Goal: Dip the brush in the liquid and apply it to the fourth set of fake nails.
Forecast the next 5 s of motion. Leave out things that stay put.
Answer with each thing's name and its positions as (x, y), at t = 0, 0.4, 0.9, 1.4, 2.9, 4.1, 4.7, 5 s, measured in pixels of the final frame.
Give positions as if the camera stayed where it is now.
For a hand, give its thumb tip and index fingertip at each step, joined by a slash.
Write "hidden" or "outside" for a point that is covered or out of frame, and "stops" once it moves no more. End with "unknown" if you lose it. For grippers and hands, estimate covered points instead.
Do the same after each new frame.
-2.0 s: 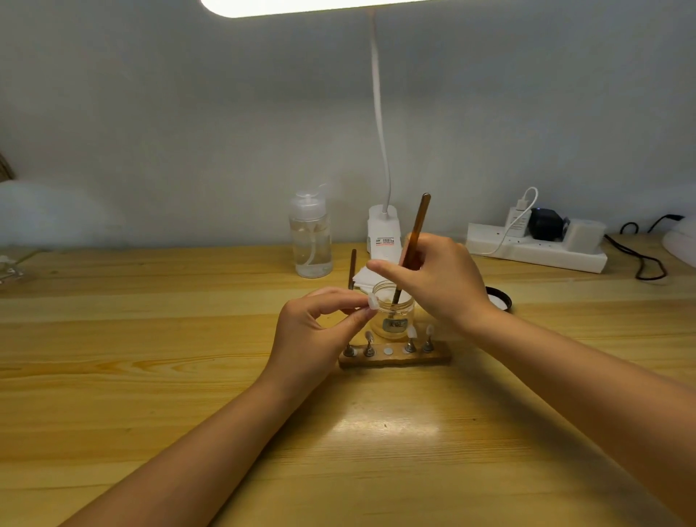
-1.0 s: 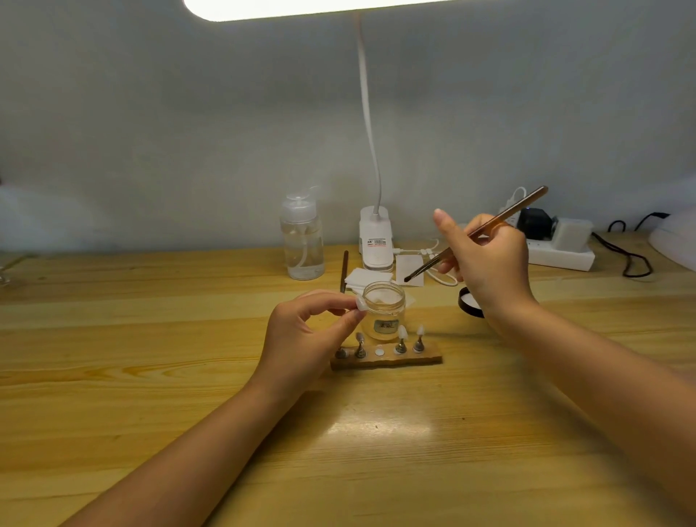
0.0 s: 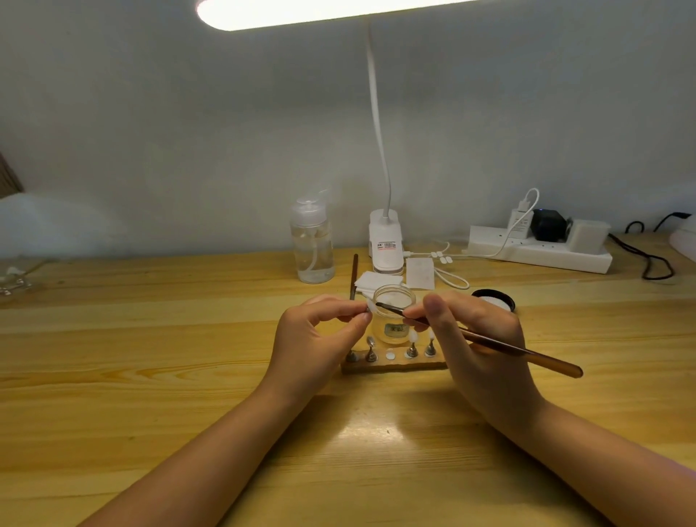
right hand: (436, 300)/(409, 303) (424, 304)/(397, 309) (419, 304)/(397, 312) (432, 303)/(403, 309) (440, 294)/(407, 309) (438, 295)/(407, 308) (425, 299)/(396, 313) (429, 290)/(403, 304)

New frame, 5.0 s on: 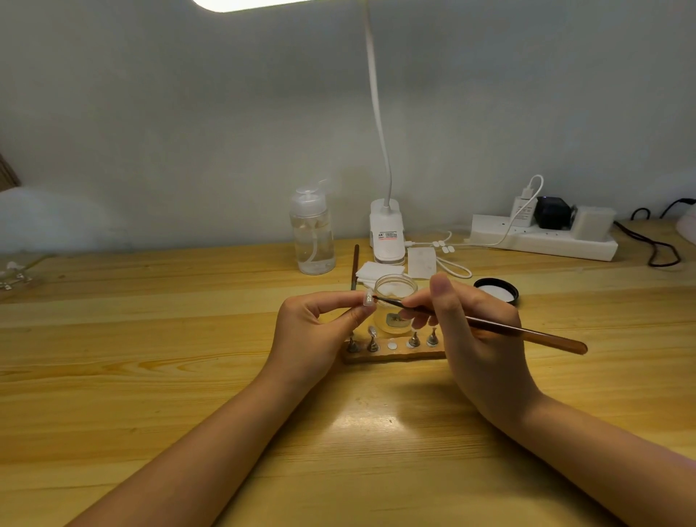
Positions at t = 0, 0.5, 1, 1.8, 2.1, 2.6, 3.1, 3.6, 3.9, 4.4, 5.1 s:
right hand: (431, 278)/(405, 292) (426, 288)/(397, 296) (444, 286)/(410, 296) (427, 288)/(400, 292) (428, 284)/(405, 299) (425, 285)/(401, 295) (424, 287)/(397, 291) (429, 285)/(404, 300) (420, 288)/(394, 297) (424, 290)/(398, 299) (423, 281)/(401, 294)

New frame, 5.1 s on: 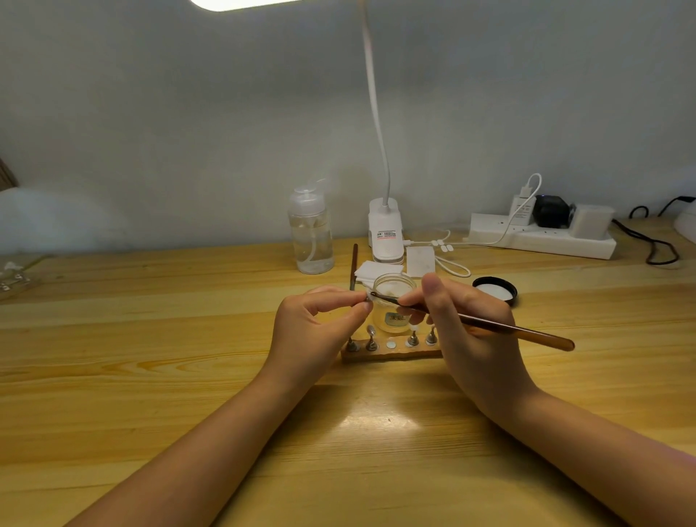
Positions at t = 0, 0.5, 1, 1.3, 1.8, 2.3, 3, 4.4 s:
copper-handled nail brush: (472, 321) (476, 320) (488, 319) (476, 319) (484, 314) (478, 316) (487, 241) (463, 227)
fake nail on small metal holder: (369, 297) (369, 297) (370, 298) (370, 298) (368, 298) (368, 298) (365, 295) (356, 284)
right hand: (421, 279)/(400, 292) (437, 279)/(404, 294) (449, 277)/(414, 300) (432, 277)/(401, 293) (437, 274)/(406, 292) (427, 274)/(398, 301) (434, 222)/(443, 241) (424, 210)/(439, 237)

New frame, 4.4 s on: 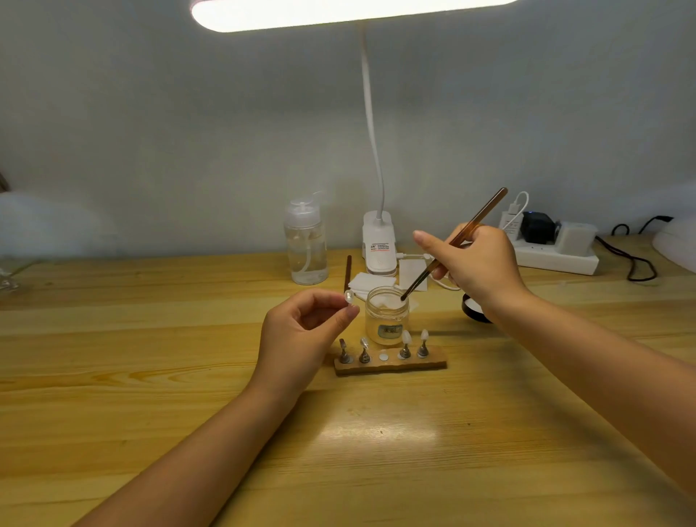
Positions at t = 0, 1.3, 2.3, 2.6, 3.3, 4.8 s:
copper-handled nail brush: (454, 243) (452, 334) (453, 333) (458, 330) (456, 330) (443, 334)
right hand: (417, 227)/(431, 252) (411, 300)/(388, 300) (410, 300)/(385, 308) (422, 294)/(391, 304) (420, 293)/(390, 305) (402, 299)/(380, 309)

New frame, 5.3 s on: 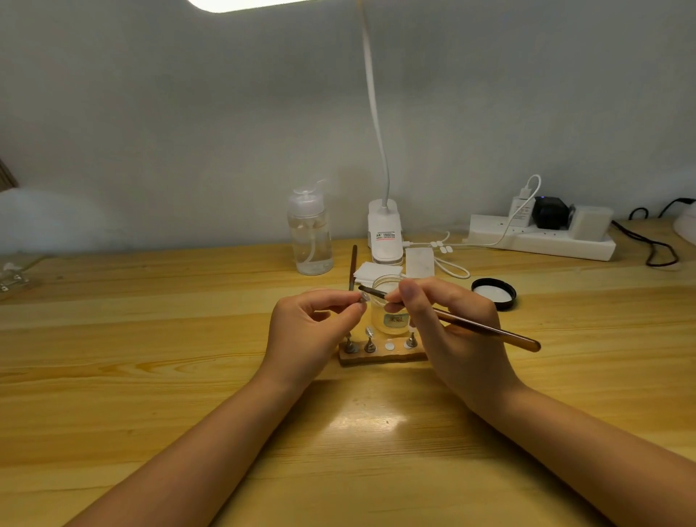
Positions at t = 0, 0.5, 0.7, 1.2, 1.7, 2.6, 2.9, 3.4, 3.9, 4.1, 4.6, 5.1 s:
copper-handled nail brush: (449, 317) (456, 317) (460, 317) (461, 316) (456, 316) (471, 318) (453, 320) (455, 319) (462, 320) (454, 319) (459, 315) (481, 311)
right hand: (405, 287)/(387, 296) (416, 283)/(390, 293) (412, 283)/(393, 301) (415, 277)/(393, 299) (412, 281)/(390, 292) (426, 277)/(398, 305) (412, 283)/(388, 301) (414, 280)/(390, 295) (421, 279)/(394, 299) (412, 279)/(389, 297) (418, 276)/(392, 289) (445, 274)/(411, 300)

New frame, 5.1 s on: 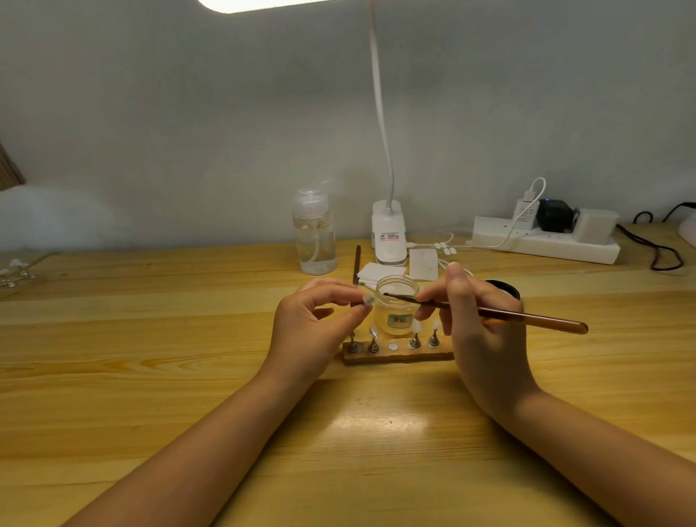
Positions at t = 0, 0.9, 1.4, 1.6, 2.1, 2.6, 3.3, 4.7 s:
copper-handled nail brush: (485, 312) (464, 319) (467, 319) (457, 320) (461, 318) (468, 319) (464, 315) (466, 320)
right hand: (450, 275)/(415, 300) (425, 282)/(396, 297) (427, 282)/(397, 301) (412, 284)/(390, 299) (415, 281)/(395, 300) (431, 281)/(398, 300) stops

